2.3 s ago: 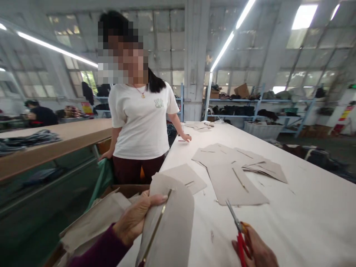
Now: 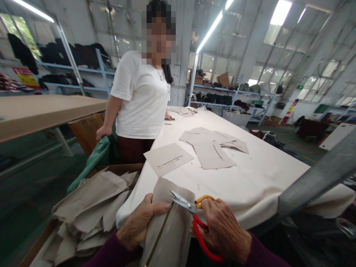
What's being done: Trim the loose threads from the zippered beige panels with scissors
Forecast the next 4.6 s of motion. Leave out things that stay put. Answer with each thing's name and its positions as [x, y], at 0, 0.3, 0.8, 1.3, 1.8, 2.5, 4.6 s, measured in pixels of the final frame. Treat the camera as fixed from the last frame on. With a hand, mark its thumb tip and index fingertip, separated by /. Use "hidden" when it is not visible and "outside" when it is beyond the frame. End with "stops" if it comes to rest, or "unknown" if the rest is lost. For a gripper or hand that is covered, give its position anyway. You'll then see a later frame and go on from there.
red and yellow handled scissors: [194, 210] [194, 211] [191, 205] [191, 205] [193, 207] [235, 187] [228, 213]
beige zippered panel: [168, 224] [170, 219] [161, 228] [162, 227] [166, 226] [181, 179] [191, 187]
left hand: [171, 206]/[171, 196] [171, 205]/[171, 196] [171, 206]/[174, 197] [174, 209]/[178, 197] [175, 210]/[179, 199] [178, 146]/[179, 139] [191, 195]/[193, 188]
right hand: [193, 223]/[200, 215] [193, 224]/[199, 217] [191, 219]/[199, 209] [190, 220]/[198, 211] [193, 218]/[199, 214] [230, 188]/[234, 199] [222, 211]/[217, 222]

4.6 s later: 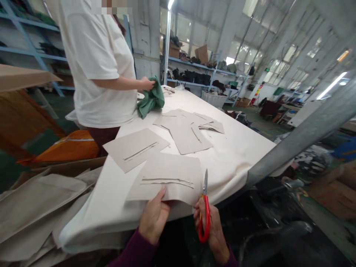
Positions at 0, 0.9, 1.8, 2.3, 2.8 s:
red and yellow handled scissors: [205, 199] [196, 214] [188, 213] stops
beige zippered panel: [166, 178] [155, 188] [155, 189] [155, 189] [153, 190]
left hand: [166, 187]/[168, 178] [173, 197]/[173, 188] unknown
right hand: [199, 199]/[194, 210] [191, 229]/[193, 221] [185, 226]/[191, 220] [187, 224]/[188, 220] [186, 218]/[183, 236]

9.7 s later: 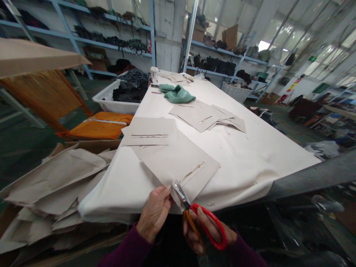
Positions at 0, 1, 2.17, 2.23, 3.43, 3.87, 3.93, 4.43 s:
red and yellow handled scissors: [188, 206] [186, 207] [184, 211] [184, 210] [208, 228] [190, 232] [190, 232] [191, 237]
beige zippered panel: [182, 164] [185, 170] [185, 172] [185, 172] [186, 175] stops
left hand: [178, 185]/[176, 189] [177, 186]/[178, 187] [176, 190]/[176, 190] [177, 190]/[177, 191] [173, 191]/[174, 188] [166, 196]/[164, 203] [165, 197]/[165, 197] [170, 200]/[172, 200]
right hand: [197, 207]/[185, 233] [195, 206]/[182, 235] [203, 205]/[176, 243] [201, 203]/[176, 241] [201, 256]/[202, 253] outside/[189, 248] unknown

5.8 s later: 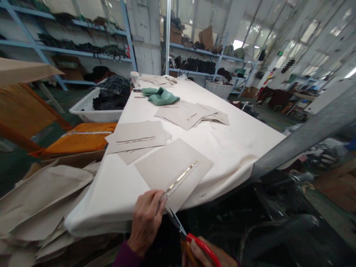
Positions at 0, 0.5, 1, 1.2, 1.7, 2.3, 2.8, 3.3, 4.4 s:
red and yellow handled scissors: [185, 235] [190, 233] [196, 231] [184, 232] [178, 219] [175, 209] [194, 237] hidden [211, 196]
beige zippered panel: [174, 171] [173, 172] [172, 173] [172, 173] [173, 171] [173, 169] [173, 172] [168, 181] [161, 180]

